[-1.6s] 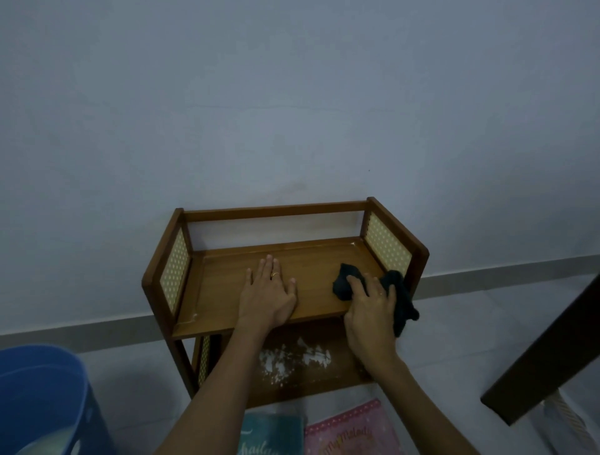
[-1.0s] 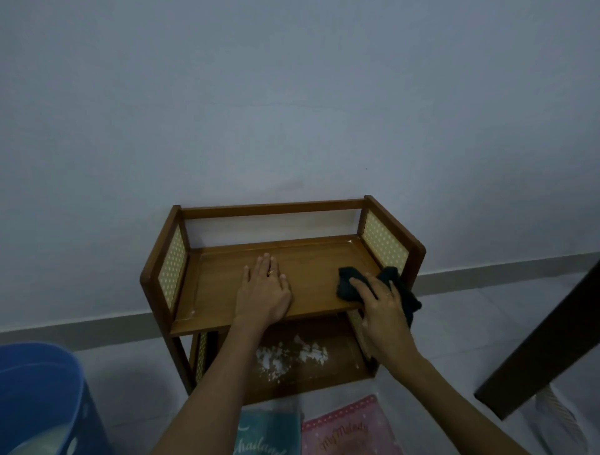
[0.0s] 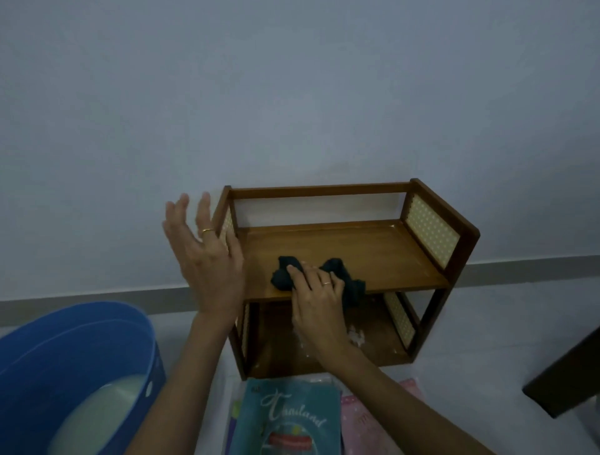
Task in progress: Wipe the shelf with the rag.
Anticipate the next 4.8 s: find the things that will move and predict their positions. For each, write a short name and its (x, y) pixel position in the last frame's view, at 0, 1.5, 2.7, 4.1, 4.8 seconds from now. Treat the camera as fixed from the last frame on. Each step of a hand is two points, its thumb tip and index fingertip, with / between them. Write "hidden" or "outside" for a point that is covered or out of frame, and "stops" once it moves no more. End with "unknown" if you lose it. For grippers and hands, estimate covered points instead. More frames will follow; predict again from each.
dark green rag: (317, 278) (238, 364) (272, 334) (342, 329) (321, 350)
left hand: (224, 228)/(205, 195) (220, 254)/(205, 219) (220, 254)/(207, 222) stops
right hand: (298, 291)/(293, 270) (240, 344)/(232, 331) (276, 319)/(270, 300) (335, 336)/(345, 314) (324, 362)/(305, 342)

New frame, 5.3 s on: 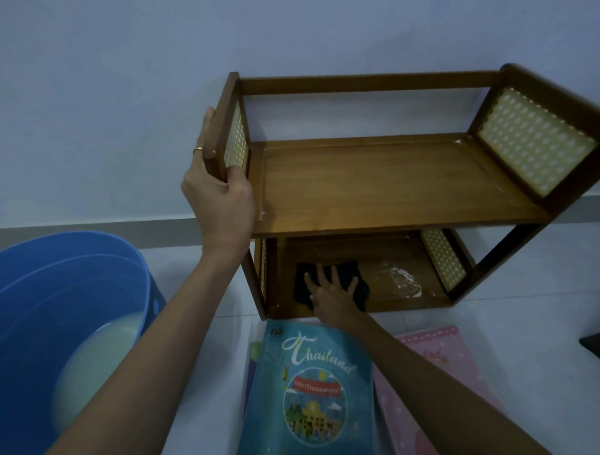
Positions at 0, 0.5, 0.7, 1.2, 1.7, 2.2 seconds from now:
dark green rag: (331, 285) (331, 283) (311, 281) (329, 270) (390, 260) (376, 251)
left hand: (233, 169)/(210, 119) (237, 164)/(214, 113) (237, 165)/(214, 114) (257, 189)/(264, 199) (252, 205)/(261, 213) (249, 206)/(259, 224)
right hand: (313, 298)/(306, 271) (316, 302)/(309, 263) (292, 304)/(285, 267) (311, 285)/(303, 252) (370, 264)/(379, 240) (364, 261)/(355, 232)

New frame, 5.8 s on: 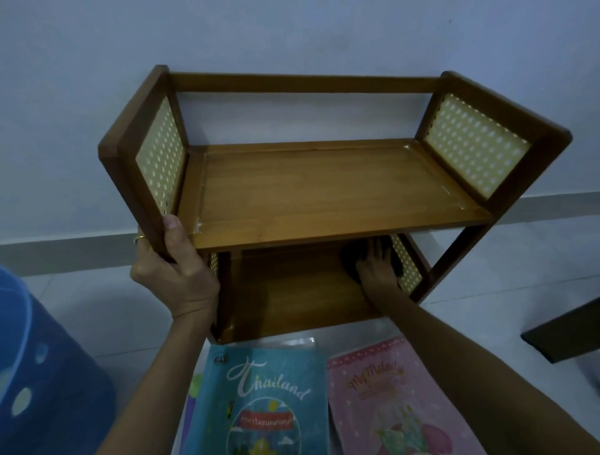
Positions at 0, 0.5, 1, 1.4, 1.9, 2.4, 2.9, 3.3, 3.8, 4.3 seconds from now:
dark green rag: (369, 259) (379, 277) (407, 243) (419, 265) (490, 251) (378, 218) (363, 220) (256, 228) (250, 233) (259, 319)
left hand: (164, 213)/(182, 222) (165, 217)/(180, 233) (165, 215)/(181, 225) (165, 215)/(181, 227) (167, 218)/(184, 229) (169, 220)/(190, 232) (171, 218)/(191, 227) (170, 216)/(186, 225) (169, 216)/(186, 221) (164, 260)/(104, 242)
right hand: (364, 266)/(362, 251) (376, 282)/(373, 274) (384, 260)/(379, 247) (405, 309)/(394, 291) (492, 303)/(483, 271) (360, 252)/(369, 207) (358, 286)/(355, 228) (239, 286)/(244, 235) (248, 289)/(246, 239) (254, 348)/(234, 288)

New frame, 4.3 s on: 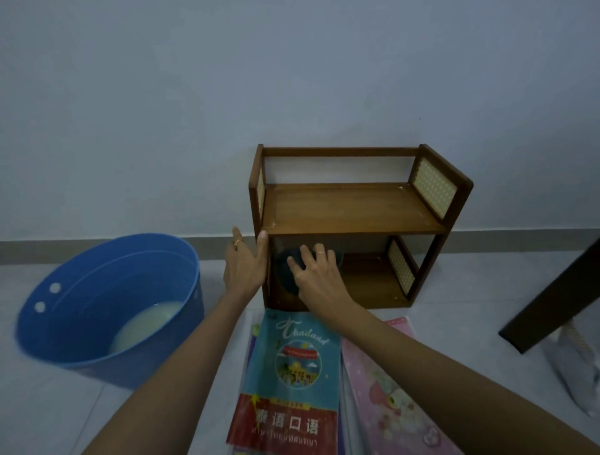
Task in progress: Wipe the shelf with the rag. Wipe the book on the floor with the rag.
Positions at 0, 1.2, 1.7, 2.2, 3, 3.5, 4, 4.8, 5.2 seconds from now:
dark green rag: (305, 267) (322, 350) (312, 373) (314, 406) (293, 412) (300, 414) (284, 389) (287, 352) (301, 390)
teal and red Thailand book with white back: (293, 380) (293, 380) (299, 378) (299, 375) (301, 372) stops
left hand: (265, 232)/(233, 226) (255, 392)/(248, 370) (270, 393)/(249, 354) (265, 385)/(254, 355) (245, 382)/(245, 356) (242, 383)/(246, 360) (240, 380)/(245, 361) (249, 385)/(244, 361) (249, 384)/(243, 360)
right hand: (301, 281)/(294, 251) (325, 394)/(321, 355) (298, 394)/(298, 368) (289, 411)/(298, 398) (264, 444)/(262, 407) (281, 446)/(267, 405) (264, 406)/(255, 378) (279, 360)/(261, 330) (277, 432)/(275, 384)

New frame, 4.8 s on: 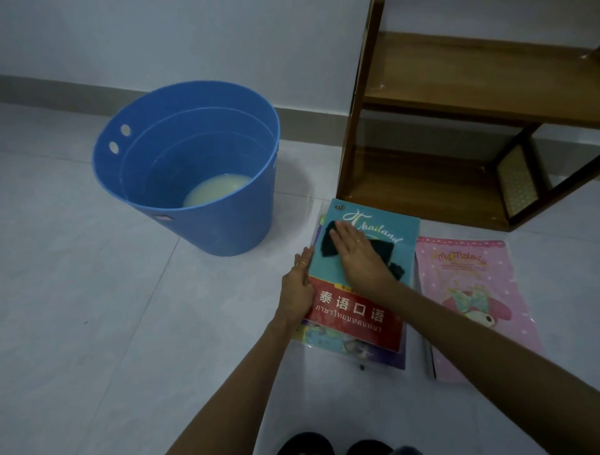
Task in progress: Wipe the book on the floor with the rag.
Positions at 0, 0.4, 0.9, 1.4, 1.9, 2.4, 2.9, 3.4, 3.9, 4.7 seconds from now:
dark green rag: (360, 249) (367, 287) (373, 227) (349, 275) (406, 249) (354, 235) (387, 285) (377, 249) (360, 247) (433, 252)
left hand: (315, 271)/(312, 248) (315, 270)/(311, 247) (318, 265)/(325, 254) (315, 261)/(321, 251) (323, 268)/(312, 245) (318, 268)/(313, 246) (315, 269)/(308, 246) (310, 267)/(307, 245) (309, 270)/(307, 245) (396, 349)/(374, 282)
right hand: (348, 255)/(334, 220) (336, 317)/(340, 276) (356, 233)/(353, 195) (326, 282)/(328, 250) (383, 254)/(394, 221) (343, 239)/(330, 204) (360, 310)/(362, 264) (362, 256)/(354, 217) (347, 253)/(331, 220) (414, 264)/(421, 228)

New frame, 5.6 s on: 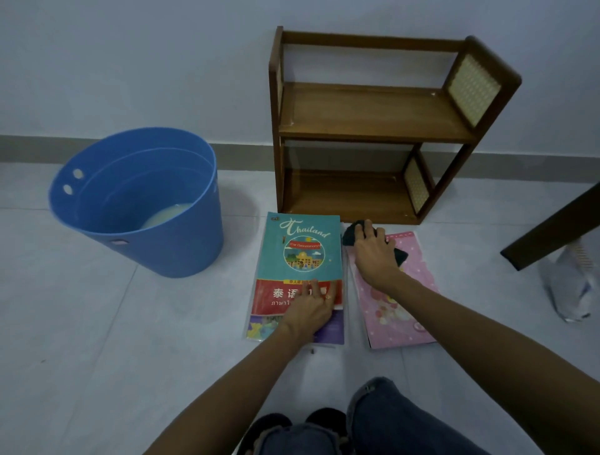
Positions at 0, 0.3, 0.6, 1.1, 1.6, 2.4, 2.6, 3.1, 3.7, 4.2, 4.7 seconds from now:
dark green rag: (372, 243) (389, 221) (386, 213) (326, 243) (292, 286) (296, 282) (298, 255) (291, 283) (304, 300) (344, 245) (303, 276)
teal and red Thailand book with white back: (300, 264) (317, 231) (325, 238) (300, 267) (302, 264) (301, 278) stops
left hand: (318, 311)/(334, 276) (319, 260)/(317, 236) (301, 245)/(287, 235) (269, 292)/(253, 286) (260, 275)/(255, 279) (251, 277)/(249, 301) (250, 281)/(247, 297) (255, 304)/(248, 308) (255, 282)/(250, 312) (256, 299)/(245, 288) (252, 286)/(244, 285)
right hand: (361, 251)/(360, 221) (380, 233)/(383, 199) (373, 228)/(381, 192) (329, 259)/(316, 226) (273, 300)/(265, 281) (284, 305)/(272, 274) (291, 266)/(272, 238) (278, 315)/(265, 277) (295, 324)/(278, 290) (345, 253)/(332, 223) (303, 297)/(280, 266)

